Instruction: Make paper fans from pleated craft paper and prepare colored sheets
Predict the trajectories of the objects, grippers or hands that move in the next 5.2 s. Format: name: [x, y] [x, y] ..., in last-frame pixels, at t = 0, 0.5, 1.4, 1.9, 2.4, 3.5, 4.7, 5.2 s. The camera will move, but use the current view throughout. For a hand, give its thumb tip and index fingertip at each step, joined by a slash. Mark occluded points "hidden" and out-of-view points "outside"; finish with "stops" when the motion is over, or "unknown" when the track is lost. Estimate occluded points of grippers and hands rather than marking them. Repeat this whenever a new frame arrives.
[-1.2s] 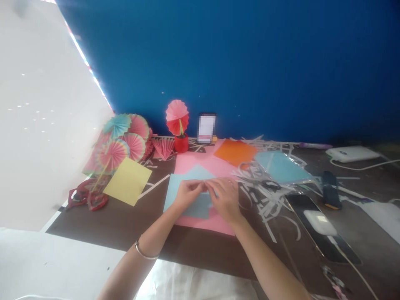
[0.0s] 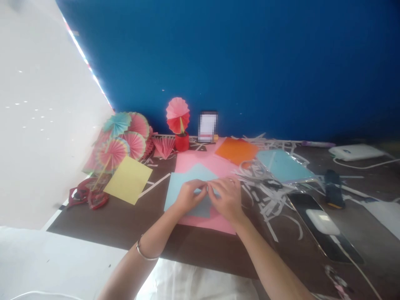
light blue paper square: [189, 199] [189, 199] [189, 199] [189, 199] [189, 199] [200, 206] stops
yellow paper strip: [206, 185] [206, 176] [202, 179] [227, 189] [232, 189] [222, 200] [218, 195] [217, 195]
white tape backing strip: hidden [219, 174] [212, 171] [189, 165] hidden hidden hidden hidden
left hand: [206, 189]/[211, 189] [198, 177]/[201, 179] [194, 174]/[197, 175] [182, 168]/[187, 168] [177, 178]/[172, 171] [190, 174]/[195, 173] stops
right hand: [211, 186]/[208, 187] [228, 175]/[226, 176] [214, 182]/[213, 173] [229, 173]/[229, 180] [235, 173]/[235, 174] [195, 175]/[202, 182] [191, 172]/[195, 179] [191, 172]/[196, 179]

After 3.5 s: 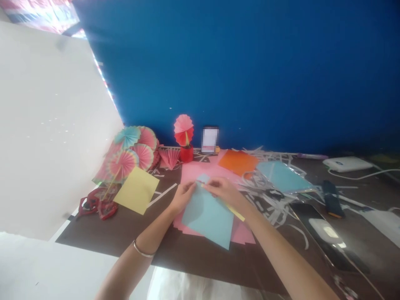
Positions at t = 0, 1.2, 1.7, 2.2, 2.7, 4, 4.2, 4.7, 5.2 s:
yellow paper strip: [230, 208] [225, 204] [225, 204] [225, 205] [225, 205] [222, 206] stops
right hand: [203, 184]/[210, 191] [200, 182]/[203, 189] [199, 182]/[203, 189] [199, 183]/[204, 190] [200, 183]/[205, 190] [199, 183]/[201, 188] stops

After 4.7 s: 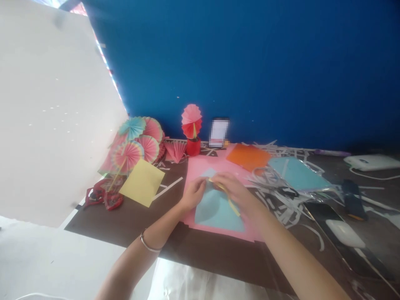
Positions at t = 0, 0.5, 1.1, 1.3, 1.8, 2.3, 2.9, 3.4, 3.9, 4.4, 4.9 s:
light blue paper square: [218, 208] [218, 208] [220, 210] [221, 210] [220, 209] [219, 209] [220, 208] [215, 209] [216, 208] [217, 209] [227, 205]
yellow paper strip: [229, 201] [232, 203] [232, 203] [227, 200] [226, 199] [226, 199] [226, 199] [224, 192] [209, 181] [208, 180] [212, 181]
left hand: [206, 181]/[212, 180] [207, 181]/[213, 179] [207, 183]/[214, 182] [207, 183]/[214, 182] [206, 182]/[213, 181] [207, 182]/[213, 181] [206, 181]/[211, 184] [203, 178]/[207, 181] [202, 179]/[204, 186] [201, 179]/[204, 184] [211, 184]/[207, 173]

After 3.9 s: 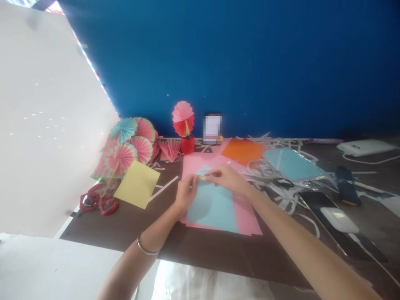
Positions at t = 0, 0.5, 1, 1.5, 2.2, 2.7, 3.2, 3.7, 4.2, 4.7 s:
light blue paper square: [212, 205] [212, 205] [222, 200] [222, 200] [216, 200] [216, 201] [217, 200] [220, 199] [221, 198] [227, 200]
yellow paper strip: [204, 178] [202, 177] [206, 178] [203, 182] [199, 183] [197, 185] [198, 185] [200, 184] hidden hidden
left hand: [196, 177]/[199, 183] [196, 176]/[199, 182] [205, 181]/[201, 170] [207, 185]/[204, 174] [201, 186]/[204, 181] [200, 188]/[202, 187] [202, 187]/[204, 185] [203, 189]/[206, 181] [205, 184]/[207, 175] [206, 184]/[207, 175]

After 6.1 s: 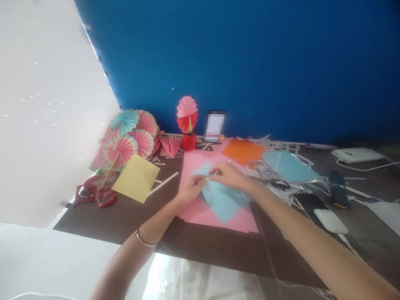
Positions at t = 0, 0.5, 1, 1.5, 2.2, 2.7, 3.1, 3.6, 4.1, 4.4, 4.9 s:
light blue paper square: [225, 198] [225, 201] [220, 202] [216, 199] [214, 199] [215, 199] [221, 199] [221, 200] stops
yellow paper strip: [208, 178] [208, 179] [202, 180] [203, 178] [199, 182] [198, 180] [204, 180] stops
left hand: [206, 179]/[210, 179] [205, 181]/[210, 179] [206, 183]/[206, 174] [201, 180]/[208, 176] [201, 183]/[209, 178] [203, 182]/[206, 173] stops
right hand: [208, 177]/[209, 177] [211, 177]/[210, 174] [209, 175]/[207, 177] [206, 175]/[206, 178] [204, 179]/[203, 183] [205, 178]/[203, 180] [211, 175]/[210, 178] [209, 175]/[212, 180] [209, 175]/[214, 181] [208, 175]/[209, 179] [212, 177]/[212, 180]

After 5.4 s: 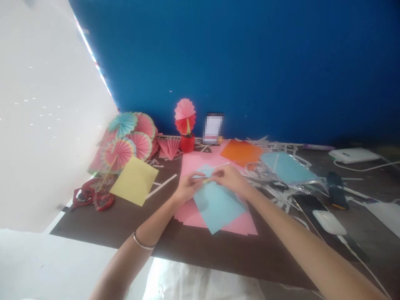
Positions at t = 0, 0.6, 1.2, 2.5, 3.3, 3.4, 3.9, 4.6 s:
light blue paper square: [217, 204] [218, 206] [215, 205] [214, 212] [215, 210] [214, 210] [212, 189] [186, 160]
yellow paper strip: [206, 182] [202, 185] [203, 182] [197, 190] [197, 188] [198, 188] [201, 169] [170, 155]
left hand: [206, 182]/[205, 177] [203, 183]/[204, 175] [205, 185]/[205, 178] [206, 185]/[206, 185] [205, 183]/[207, 185] [204, 183]/[206, 186] [194, 174]/[195, 170] [171, 170]/[171, 159]
right hand: [212, 178]/[212, 179] [212, 179]/[211, 181] [216, 178]/[215, 179] [212, 178]/[211, 179] [211, 174]/[210, 177] [213, 172]/[212, 177] [240, 166]/[233, 166] [259, 182]/[254, 179]

